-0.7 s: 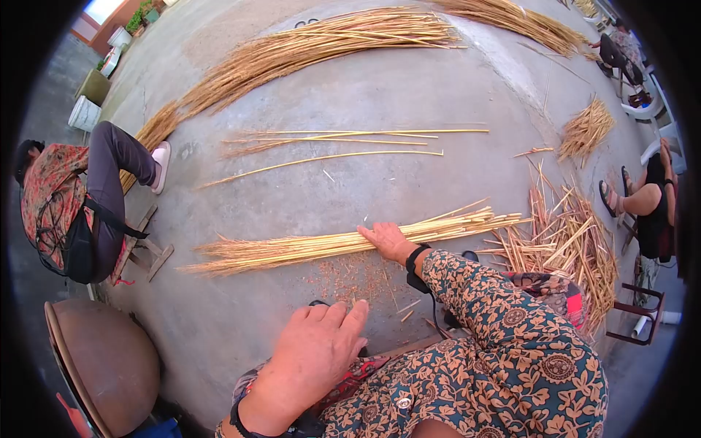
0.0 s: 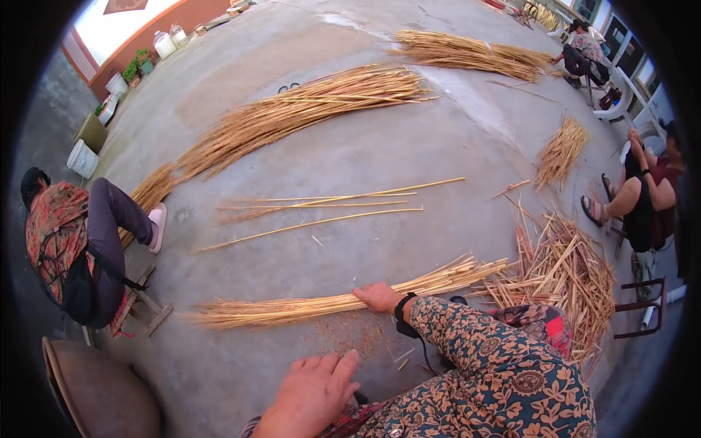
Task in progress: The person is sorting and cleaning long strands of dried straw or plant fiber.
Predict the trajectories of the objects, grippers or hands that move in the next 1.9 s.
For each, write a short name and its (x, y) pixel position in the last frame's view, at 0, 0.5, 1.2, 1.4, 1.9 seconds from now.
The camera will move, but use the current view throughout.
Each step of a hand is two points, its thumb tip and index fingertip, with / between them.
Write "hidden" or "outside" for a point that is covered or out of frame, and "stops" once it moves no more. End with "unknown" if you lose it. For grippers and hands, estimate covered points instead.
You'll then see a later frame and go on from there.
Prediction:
left hand: (355, 388)/(354, 357) (354, 381)/(358, 347) (338, 389)/(342, 358) (337, 386)/(341, 356) (340, 378)/(342, 345)

